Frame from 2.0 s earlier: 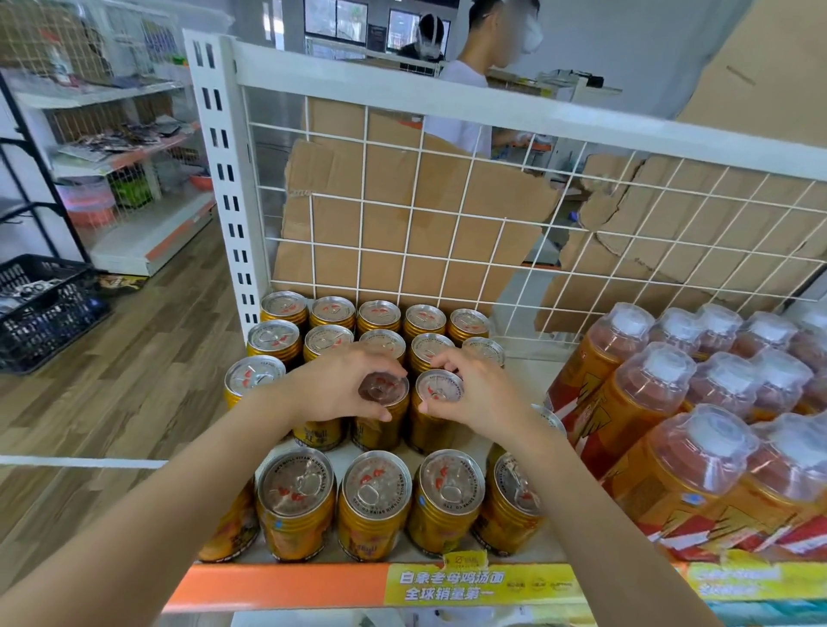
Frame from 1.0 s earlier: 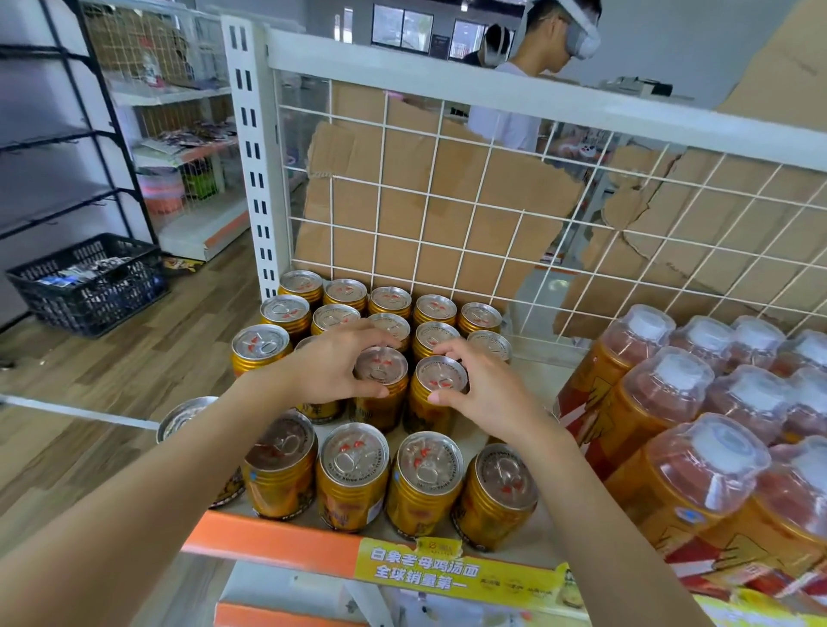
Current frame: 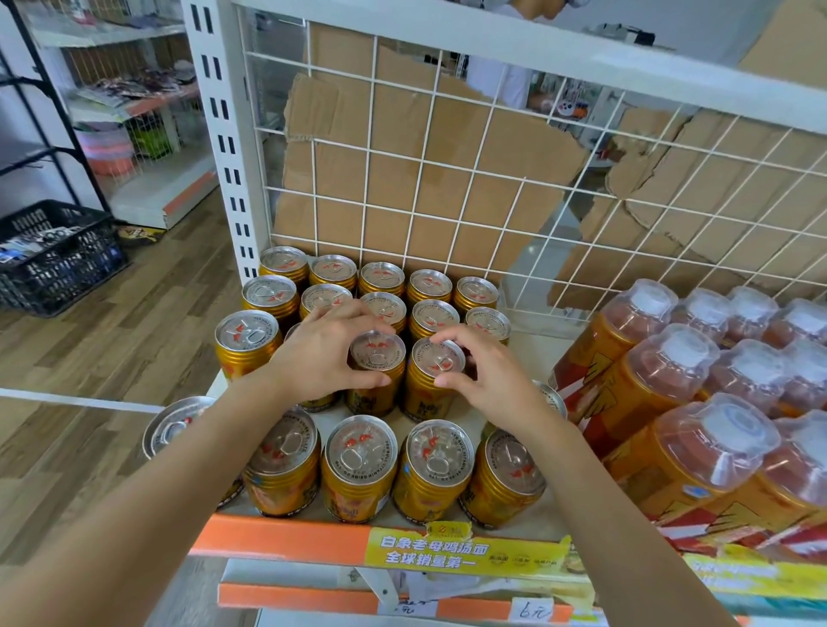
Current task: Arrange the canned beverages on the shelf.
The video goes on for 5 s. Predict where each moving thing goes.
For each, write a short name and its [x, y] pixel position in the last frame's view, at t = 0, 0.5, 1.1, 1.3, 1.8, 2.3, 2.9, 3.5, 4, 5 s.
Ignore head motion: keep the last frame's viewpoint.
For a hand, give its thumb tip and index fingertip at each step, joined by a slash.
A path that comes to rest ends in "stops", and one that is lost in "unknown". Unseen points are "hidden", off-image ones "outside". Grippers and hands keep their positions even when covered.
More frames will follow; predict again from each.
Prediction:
gold drink can: [535, 408] [535, 408] [535, 408] [535, 408] [524, 393] [501, 381] [499, 383] [492, 387] stops
gold drink can: [187, 445] [187, 445] [187, 445] [187, 445] [187, 445] [187, 445] [187, 445] [187, 445] [187, 445] [178, 469]
left hand: [392, 376]/[397, 332] [397, 381]/[396, 330] [400, 384]/[396, 328] [409, 350]/[406, 322] [460, 354]/[463, 312] [461, 353]/[464, 309] [463, 353]/[464, 309] [460, 352]/[462, 313] [442, 343]/[430, 308] [206, 477]/[204, 392]
right hand: [433, 375]/[429, 336] [428, 374]/[433, 340] [427, 369]/[433, 334] [489, 335]/[495, 320] [500, 380]/[522, 351] [473, 368]/[500, 344] [477, 393]/[497, 351] [470, 395]/[492, 355] [507, 353]/[524, 320] [246, 472]/[274, 385]

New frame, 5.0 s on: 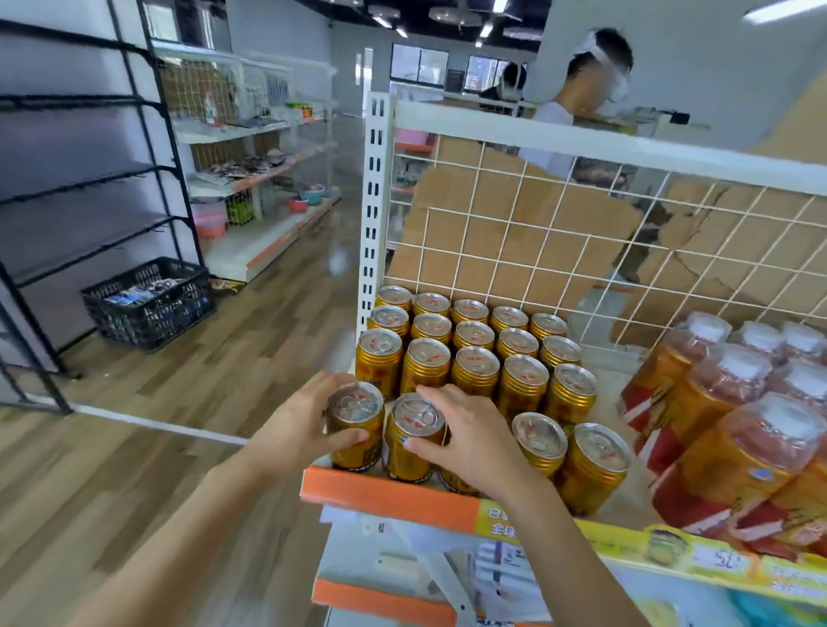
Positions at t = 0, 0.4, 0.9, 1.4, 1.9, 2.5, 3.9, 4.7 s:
gold drink can: [355, 425] [358, 403] [362, 400] [368, 399] [370, 398] [372, 398] [366, 393] [366, 393]
gold drink can: [415, 437] [417, 423] [420, 416] [418, 416] [420, 411] [420, 409] stops
gold drink can: [460, 476] [460, 476] [460, 476] [460, 476] [460, 476] [460, 476] [460, 476] [469, 450]
left hand: [373, 434]/[361, 380] [361, 408]/[364, 359] [375, 436]/[351, 389] [375, 440]/[352, 382] [370, 439]/[354, 395] [371, 438]/[356, 393] [361, 408]/[340, 350] [492, 454]/[499, 405]
right hand: [401, 433]/[413, 375] [404, 412]/[425, 363] [408, 413]/[419, 364] [407, 410]/[414, 366] [403, 407]/[423, 359] [406, 404]/[425, 354] [456, 381]/[473, 347] [514, 451]/[526, 387]

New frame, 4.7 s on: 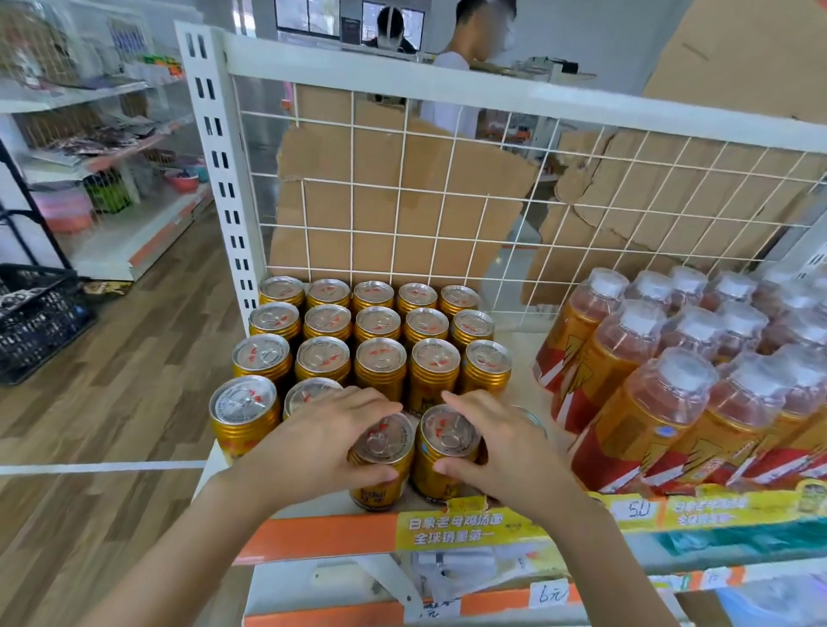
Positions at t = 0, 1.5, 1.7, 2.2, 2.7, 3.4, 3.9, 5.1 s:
gold drink can: [381, 459] [373, 418] [372, 418] [372, 433] stops
gold drink can: [443, 452] [434, 418] stops
gold drink can: [525, 429] [525, 429] [525, 429] [509, 454] [505, 429] [497, 421] stops
left hand: [399, 470]/[406, 405] [399, 440]/[391, 382] [400, 443]/[393, 381] [461, 395]/[449, 349] [448, 398]/[448, 347] stops
right hand: [426, 457]/[434, 379] [429, 415]/[433, 369] [437, 409]/[441, 365] [479, 454]/[520, 381] [487, 459]/[512, 392] [480, 457]/[510, 378] [479, 461]/[503, 390] [481, 463]/[512, 388]

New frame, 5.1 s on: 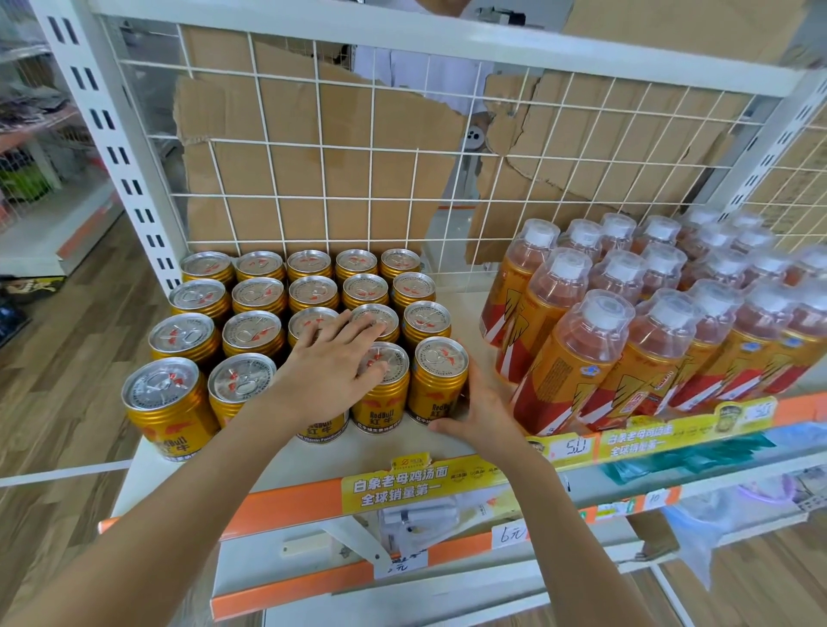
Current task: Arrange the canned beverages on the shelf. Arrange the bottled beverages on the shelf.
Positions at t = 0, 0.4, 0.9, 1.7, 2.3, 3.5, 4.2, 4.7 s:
orange drink bottle: [516, 279] [516, 279] [516, 279] [516, 279] [518, 256] [485, 255] [488, 255] [493, 253]
orange drink bottle: [579, 243] [579, 243] [579, 243] [579, 243] [579, 243] [525, 251] [523, 253] [521, 262]
left hand: [383, 361]/[386, 313] [379, 350]/[384, 319] [346, 401]/[350, 360] [527, 292]/[501, 259] [557, 235]/[548, 213] [506, 218]/[502, 198] [505, 236]/[502, 185] [614, 203]/[616, 181]
right hand: [426, 421]/[455, 346] [436, 417]/[474, 344] [558, 466]/[578, 412] [781, 311]/[767, 272] [656, 234]/[637, 202] [534, 225]/[511, 196] [534, 236]/[510, 187] [644, 218]/[620, 196]

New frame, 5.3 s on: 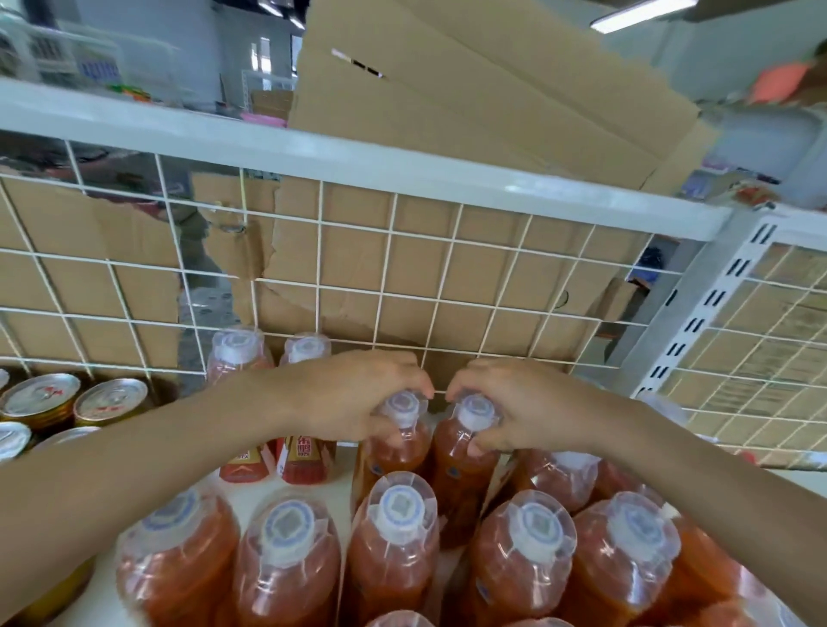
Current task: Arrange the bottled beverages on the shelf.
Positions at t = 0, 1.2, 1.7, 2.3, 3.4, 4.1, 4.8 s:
orange drink bottle: [394, 446] [372, 424] [370, 426] [390, 415] stops
orange drink bottle: [465, 459] [431, 419] stops
orange drink bottle: [573, 412] [573, 412] [573, 412] [573, 412] [576, 415] [528, 408] [545, 427]
orange drink bottle: [646, 435] [646, 435] [646, 435] [646, 435] [652, 440] [597, 406] [603, 421]
left hand: [410, 426]/[442, 385] [382, 392]/[419, 346] [384, 395]/[421, 337] [429, 437]/[464, 370] [595, 400]/[592, 354] [543, 388]/[538, 351] [596, 475]/[590, 433]
right hand: [459, 441]/[437, 388] [424, 388]/[417, 347] [437, 395]/[430, 337] [656, 475]/[651, 413] [640, 454]/[627, 375] [589, 418]/[579, 369] [619, 399]/[603, 375]

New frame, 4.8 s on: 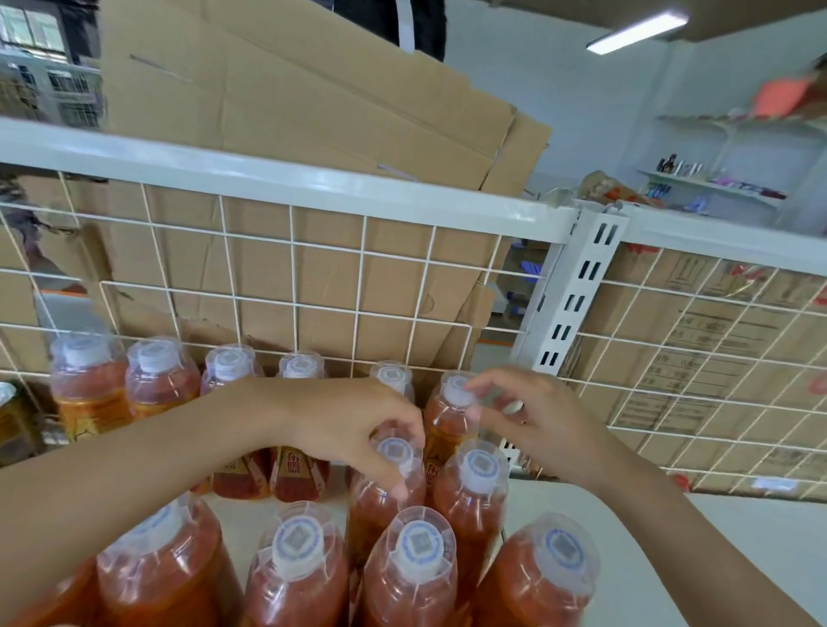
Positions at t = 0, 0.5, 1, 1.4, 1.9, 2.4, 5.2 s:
orange drink bottle: [390, 392] [390, 392] [390, 392] [384, 435] [362, 432] [368, 435] [160, 425]
orange drink bottle: [448, 420] [448, 420] [448, 420] [444, 438] [420, 438] [425, 438] [209, 426]
orange drink bottle: [384, 491] [349, 483] [314, 475] stops
orange drink bottle: [468, 504] [478, 506] [490, 499] stops
right hand: [460, 409]/[456, 384] [474, 473]/[451, 421] [464, 442]/[457, 396] [435, 402]/[442, 361] [409, 397]/[409, 363] [418, 393]/[414, 358] [63, 504]/[173, 412]

